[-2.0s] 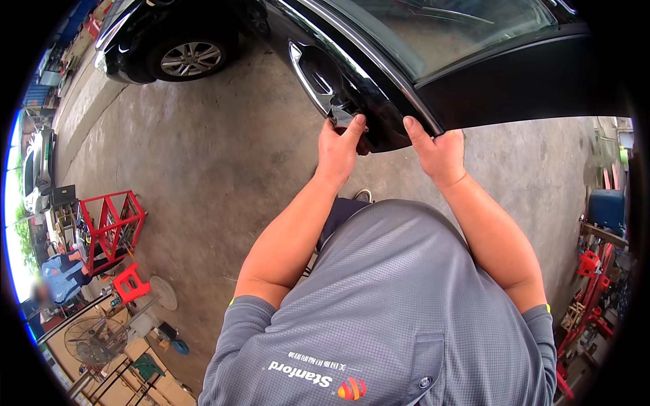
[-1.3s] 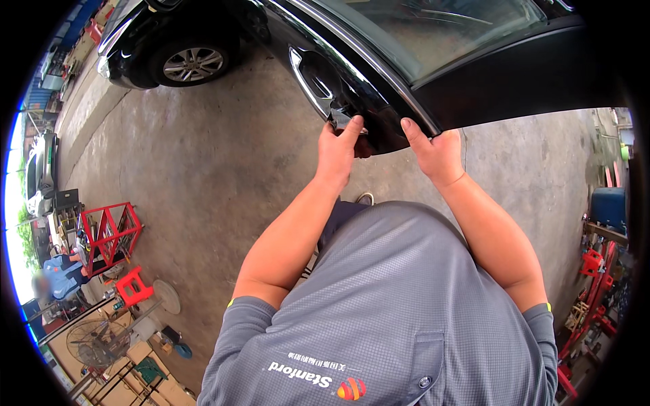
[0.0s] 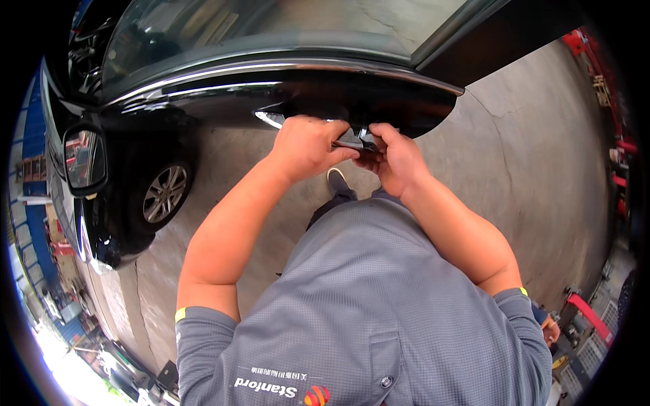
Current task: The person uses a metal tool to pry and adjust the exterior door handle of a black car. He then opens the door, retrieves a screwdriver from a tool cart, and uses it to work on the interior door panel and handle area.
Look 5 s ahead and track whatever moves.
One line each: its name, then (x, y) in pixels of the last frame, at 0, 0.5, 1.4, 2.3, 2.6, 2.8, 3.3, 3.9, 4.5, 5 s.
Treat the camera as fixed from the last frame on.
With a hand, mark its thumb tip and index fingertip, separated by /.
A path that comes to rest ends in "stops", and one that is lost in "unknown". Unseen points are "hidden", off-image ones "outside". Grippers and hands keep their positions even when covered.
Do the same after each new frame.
left hand: (355, 154)/(340, 136) (349, 162)/(335, 142) (344, 164)/(328, 145) (345, 166)/(322, 150) (344, 165)/(323, 148) (345, 165)/(323, 148) (347, 164)/(324, 149) (347, 165)/(326, 150) (351, 156)/(328, 142) (347, 156)/(329, 141)
right hand: (375, 122)/(374, 138) (370, 134)/(360, 140) (371, 138)/(364, 144) (371, 143)/(365, 148) (369, 144)/(364, 149) (369, 143)/(364, 148) (370, 144)/(362, 145) (369, 145)/(361, 140) stops

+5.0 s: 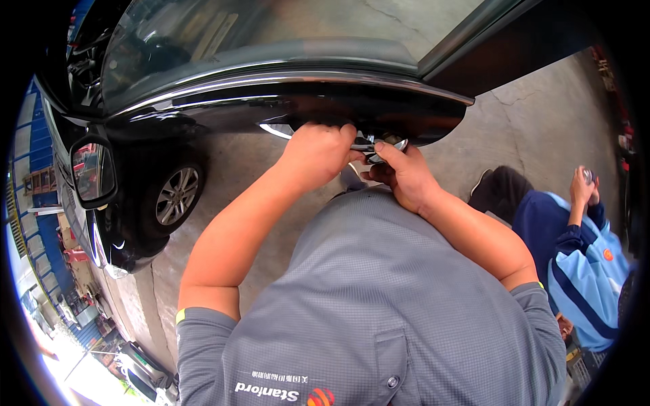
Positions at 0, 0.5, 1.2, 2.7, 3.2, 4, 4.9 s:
black car door: (291, 83) (296, 79) (304, 72) (281, 79) (282, 79) (275, 83) (269, 75)
left hand: (360, 158)/(341, 144) (360, 158)/(340, 142) (351, 155)/(328, 142) (360, 153)/(341, 138) (359, 156)/(341, 144) (352, 154)/(334, 138) (299, 148)/(316, 137)
right hand: (379, 144)/(370, 143) (386, 145)/(379, 155) (439, 60)/(410, 53) (460, 72)/(430, 63) (467, 73)/(436, 59) (462, 71)/(432, 56) (361, 141)/(355, 145)

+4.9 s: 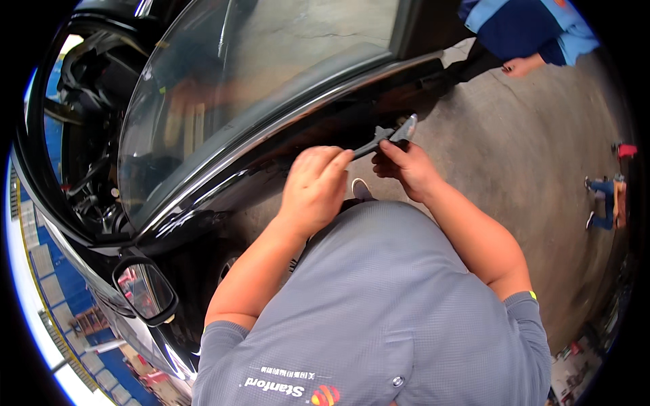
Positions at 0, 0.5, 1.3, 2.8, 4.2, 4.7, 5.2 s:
black car door: (279, 127) (260, 131) (258, 150) (275, 132) (272, 145) (256, 145) (264, 153)
chrome door handle: (353, 155) (342, 157) (359, 161) (342, 160) (338, 181) (340, 181) (328, 187)
left hand: (341, 173)/(352, 154) (126, 4)/outside (212, 47)/(249, 39) (262, 110)/(283, 84) (183, 222)/(183, 197) (360, 177)/(345, 174) (337, 189)/(321, 181)
right hand: (384, 142)/(380, 150) (382, 131)/(365, 142) (396, 128)/(374, 137) (355, 139)/(351, 140) (380, 171)/(384, 170) (381, 157)/(384, 153) (371, 175)/(376, 172)

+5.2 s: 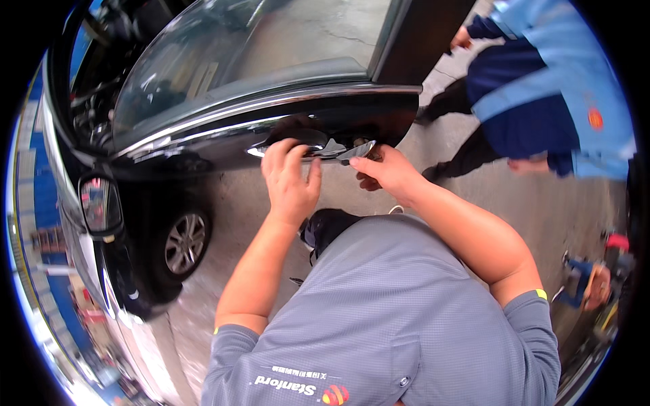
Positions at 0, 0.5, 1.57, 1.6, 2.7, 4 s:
black car door: (264, 106) (263, 110) (285, 109) (286, 108) (281, 112) (273, 112)
left hand: (318, 161)/(305, 146) (272, 152)/(286, 151) (289, 153)/(292, 156) (289, 153)/(293, 157) (289, 148)/(291, 147) (294, 171)/(298, 171)
right hand: (354, 159)/(359, 161) (388, 29)/(376, 36) (295, 75)/(279, 71) (295, 75)/(278, 71) (306, 73)/(274, 80) (305, 74)/(273, 80)

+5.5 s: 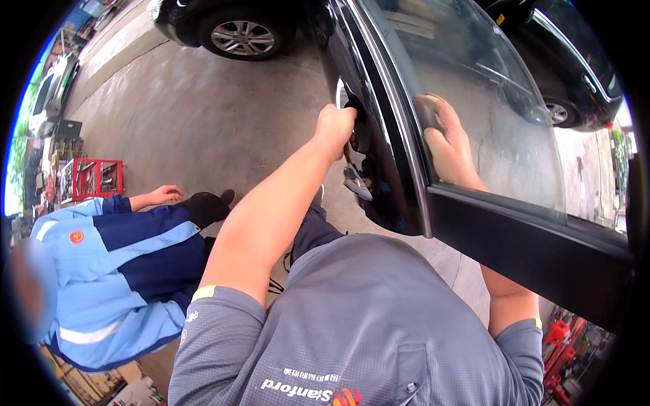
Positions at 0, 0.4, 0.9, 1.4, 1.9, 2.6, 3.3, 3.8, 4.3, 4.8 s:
black car door: (394, 104) (410, 167) (417, 215) (416, 221) (414, 225) (412, 244) (418, 248) (422, 254) (431, 248) (415, 253)
chrome door handle: (343, 140) (347, 200) (349, 239) (351, 242) (352, 244) (351, 255) (355, 256) (357, 257) (364, 271) (360, 269)
left hand: (351, 116)/(354, 121) (364, 195)/(365, 190) (338, 203)/(364, 231) (337, 208)/(354, 243) (338, 219)/(357, 247) (337, 207)/(348, 212) (277, 145)/(274, 123) (352, 177)/(340, 151) (367, 191)/(362, 164) (331, 211)/(328, 187)
right hand: (432, 134)/(424, 102) (455, 221)/(456, 183) (451, 285)/(460, 247) (449, 290)/(457, 255) (448, 290)/(456, 255) (449, 271)/(453, 239) (449, 280)/(454, 245) (451, 276)/(455, 243) (457, 265)/(458, 233) (454, 263)/(456, 230)

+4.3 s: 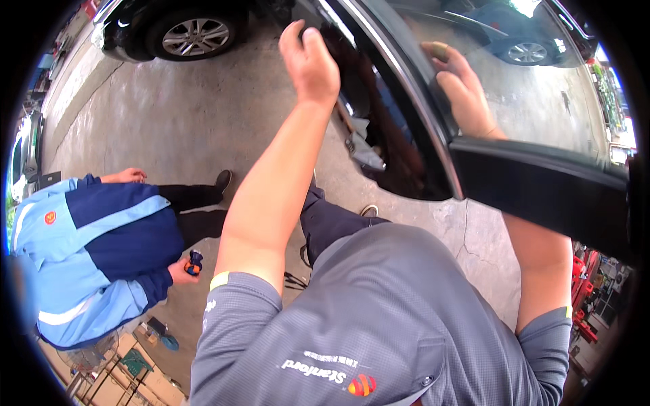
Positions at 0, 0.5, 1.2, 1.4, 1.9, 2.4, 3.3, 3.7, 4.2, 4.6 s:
black car door: (404, 71) (390, 82) (386, 76) (387, 75) (373, 57) (381, 69) (384, 74) (374, 64) stops
chrome door handle: (338, 109) (333, 111) (328, 111) (330, 110) (326, 105) (326, 106) (326, 103) (320, 107) (321, 118) (319, 124)
left hand: (311, 30)/(303, 22) (284, 61)/(277, 49) (331, 79)/(333, 86) (331, 79)/(334, 87) (327, 76)/(333, 84) (344, 106)/(342, 110) (348, 102)/(347, 108) (348, 108)/(348, 113) (343, 119)/(345, 127) (333, 127)/(340, 131)
right hand: (441, 77)/(423, 48) (437, 81)/(422, 53) (427, 74)/(414, 48) (428, 73)/(416, 46) (420, 67)/(411, 43) (425, 69)/(411, 49) (362, 156)/(335, 158) (355, 146)/(341, 150) (353, 162)/(340, 159) (357, 167)/(346, 173)

